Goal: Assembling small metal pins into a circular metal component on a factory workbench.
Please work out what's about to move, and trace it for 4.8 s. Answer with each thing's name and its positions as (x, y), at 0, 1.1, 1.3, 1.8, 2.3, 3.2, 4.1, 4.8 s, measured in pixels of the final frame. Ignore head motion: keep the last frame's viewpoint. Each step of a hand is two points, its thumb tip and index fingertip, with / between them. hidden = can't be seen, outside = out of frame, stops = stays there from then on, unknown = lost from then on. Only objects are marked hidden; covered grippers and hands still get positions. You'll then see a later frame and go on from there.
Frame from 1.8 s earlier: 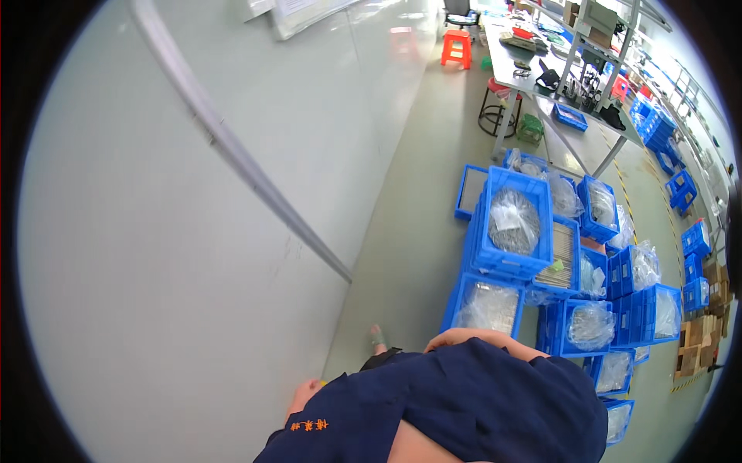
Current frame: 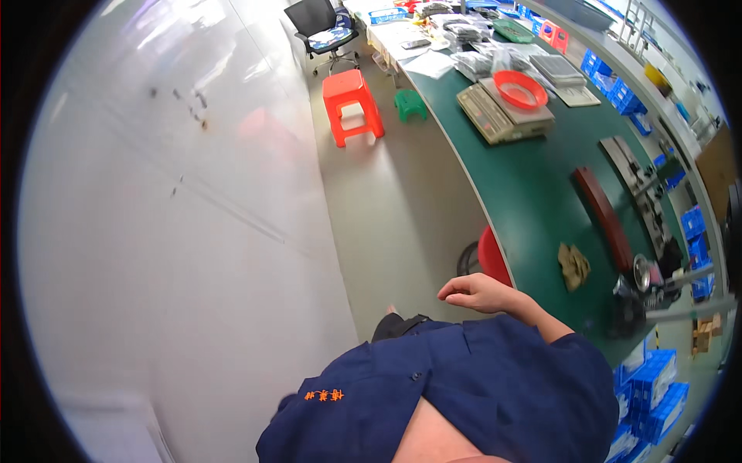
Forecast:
handful of small metal pins: hidden (394, 35) (394, 35) (394, 35) (394, 35) (391, 33) (384, 28) (377, 20)
left hand: (297, 382)/(298, 382) (296, 155)/(292, 164) (330, 93)/(327, 99) (377, 39)/(380, 43) (361, 65)/(359, 68) (364, 49)/(364, 53) (373, 33)/(377, 36) (370, 37)/(374, 39)
right hand: (451, 297)/(445, 296) (400, 62)/(397, 68) (403, 68)/(399, 73) (409, 60)/(408, 64) (412, 53)/(411, 54) (395, 41)/(400, 38) (391, 42)/(393, 41) (400, 28)/(399, 31)

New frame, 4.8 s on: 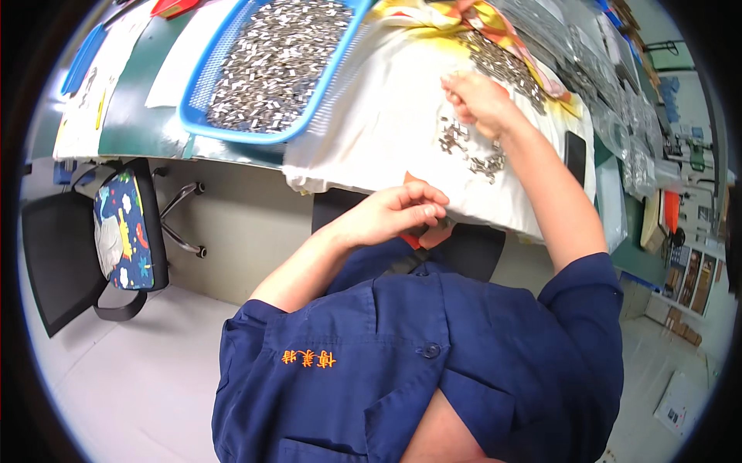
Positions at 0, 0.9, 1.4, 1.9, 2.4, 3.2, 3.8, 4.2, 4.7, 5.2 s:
handful of small metal pins: (468, 150) (468, 150) (465, 157) (453, 151) (441, 133) (444, 221) (437, 224) (424, 224) (266, 42) hidden
left hand: (430, 211)/(444, 204) (445, 207)/(460, 219) (456, 186)/(485, 209) (461, 188)/(486, 202) (460, 194)/(482, 215) (446, 192)/(467, 211) (445, 191)/(468, 211) (431, 205)/(445, 216) (261, 27)/(270, 15) outside/(243, 2)
right hand: (437, 75)/(440, 90) (484, 155)/(486, 139) (461, 184)/(466, 169) (466, 189)/(469, 180) (457, 240)/(457, 230) (442, 155)/(444, 145) (437, 235)/(435, 225) (498, 228)/(498, 219) (512, 173)/(511, 161) (505, 164)/(506, 155)

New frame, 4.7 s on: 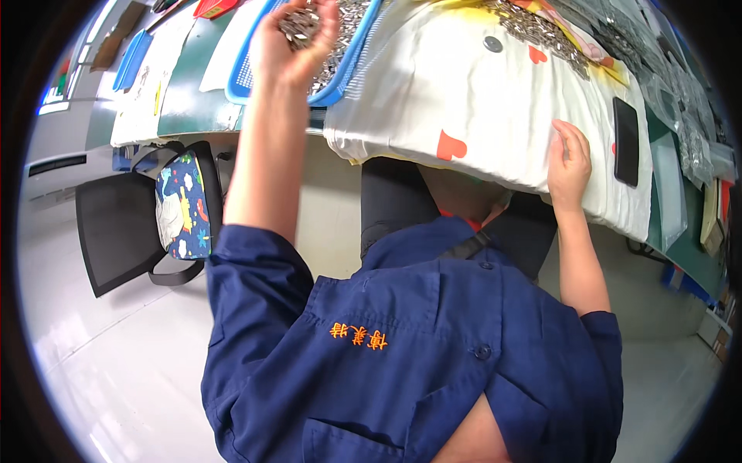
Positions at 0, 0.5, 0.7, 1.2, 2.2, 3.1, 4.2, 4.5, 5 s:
round metal ring: (493, 44) (493, 44) (493, 44) (493, 44) (497, 47) (504, 60) (511, 59) (510, 61) (517, 79)
small metal pin: hidden hidden hidden hidden (521, 69) (509, 59) (517, 58) (517, 60) (516, 102)
left hand: (289, 12)/(295, 1) outside outside (397, 49)/(406, 25) (492, 49)/(498, 40) (502, 64)/(506, 53) (510, 65)/(514, 55) (512, 69)/(513, 59) (520, 87)/(523, 78)
right hand: (558, 137)/(556, 124) (551, 128)/(550, 118) (551, 127)/(551, 117) (550, 131)/(551, 126) (558, 49)/(556, 42) (519, 65)/(519, 60) (524, 64)/(522, 59) (526, 65)/(526, 62) (542, 55)/(540, 48)

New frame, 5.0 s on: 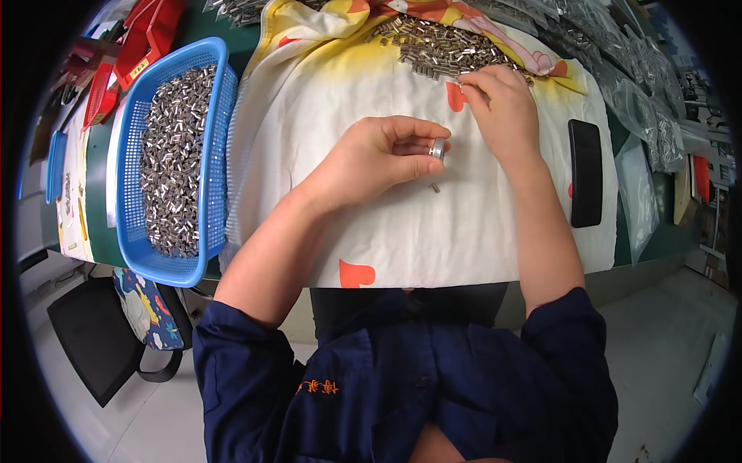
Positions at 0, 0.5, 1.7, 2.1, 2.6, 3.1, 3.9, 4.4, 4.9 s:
round metal ring: (437, 149) (427, 121) (443, 136) (429, 120) (428, 118) (445, 152) (427, 119) (433, 131) (438, 136)
small metal pin: (460, 83) (453, 104) (387, 195) stops
small metal pin: hidden hidden (472, 78) (453, 105) (420, 119) (432, 153) (438, 177) stops
small metal pin: hidden hidden hidden hidden hidden (468, 76) (420, 122) (423, 133) (433, 183)
left hand: (441, 166)/(447, 140) (428, 135)/(432, 108) (440, 151)/(444, 123) (432, 138)/(434, 108) (427, 136)/(426, 107) (440, 170)/(446, 139) (426, 136)/(426, 106) (434, 149)/(436, 121) (439, 157)/(444, 125)
right hand: (472, 88)/(469, 77) (461, 105)/(453, 97) (481, 88)/(477, 80) (464, 108)/(462, 103) (446, 123)/(446, 117) (471, 82)/(474, 73) (446, 123)/(444, 118) (452, 126)/(448, 115) (463, 86)/(460, 80)

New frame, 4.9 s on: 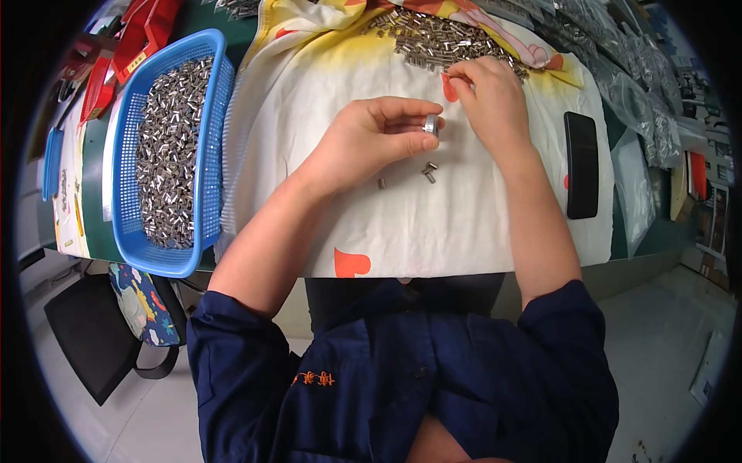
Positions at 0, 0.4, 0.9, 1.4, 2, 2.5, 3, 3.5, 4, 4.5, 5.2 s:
round metal ring: (431, 125) (423, 116) (418, 108) (427, 125) (428, 125) (420, 108) (420, 110) (429, 123) (432, 126) (418, 103) (427, 124)
small metal pin: (448, 76) (446, 78) (410, 111) (415, 126) (417, 127) (424, 165) stops
small metal pin: hidden hidden hidden hidden (467, 80) (440, 104) (428, 111) (408, 125) (415, 165) stops
small metal pin: hidden hidden hidden hidden hidden hidden hidden hidden (461, 78) (427, 107) (415, 128)
left hand: (432, 145)/(438, 115) (423, 134)/(428, 103) (419, 123)/(420, 94) (428, 140)/(430, 113) (430, 147)/(436, 115) (424, 128)/(426, 98) (421, 127)/(422, 98) (425, 139)/(428, 111) (428, 145)/(436, 115) (420, 119)/(420, 90) (428, 139)/(432, 113)
right hand: (457, 77)/(454, 71) (455, 83)/(453, 83) (434, 113)/(434, 106) (480, 81)/(478, 74) (478, 81)/(472, 75) (455, 101)/(450, 99) (434, 115)/(438, 107) (451, 99)/(450, 93) (465, 78)/(467, 73) (436, 108)/(427, 93) (459, 97)/(455, 79)

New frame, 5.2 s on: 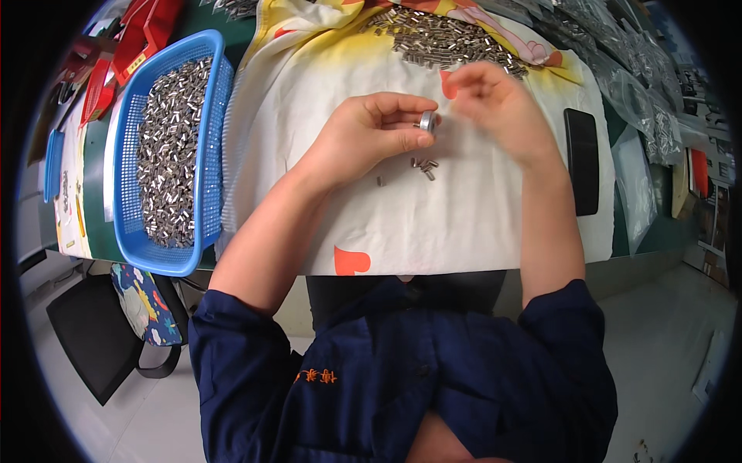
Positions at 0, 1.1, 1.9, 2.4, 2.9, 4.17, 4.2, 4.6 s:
round metal ring: (428, 122) (421, 106) (427, 117) (422, 105) (430, 126) (419, 105) (422, 106) (438, 136)
small metal pin: (416, 125) (403, 178) stops
small metal pin: hidden (428, 107) (381, 163) (381, 163) (381, 163) (381, 163) (381, 163) hidden
small metal pin: hidden hidden (500, 89) (430, 106) (416, 126) (421, 155) (421, 155) hidden
small metal pin: hidden hidden hidden hidden hidden (408, 109) (409, 110) (424, 138)
left hand: (430, 136)/(433, 110) (420, 123)/(419, 95) (422, 137)/(427, 108) (421, 121)/(422, 94) (429, 138)/(430, 113) (421, 123)/(419, 95) (422, 122)/(420, 95) (432, 153)/(440, 123)
right hand: (460, 95)/(456, 77) (434, 111)/(436, 104) (503, 88)/(501, 81) (440, 112)/(438, 105) (469, 89)/(469, 86) (438, 112)/(437, 106) (440, 113)/(439, 108) (483, 75)/(480, 69)

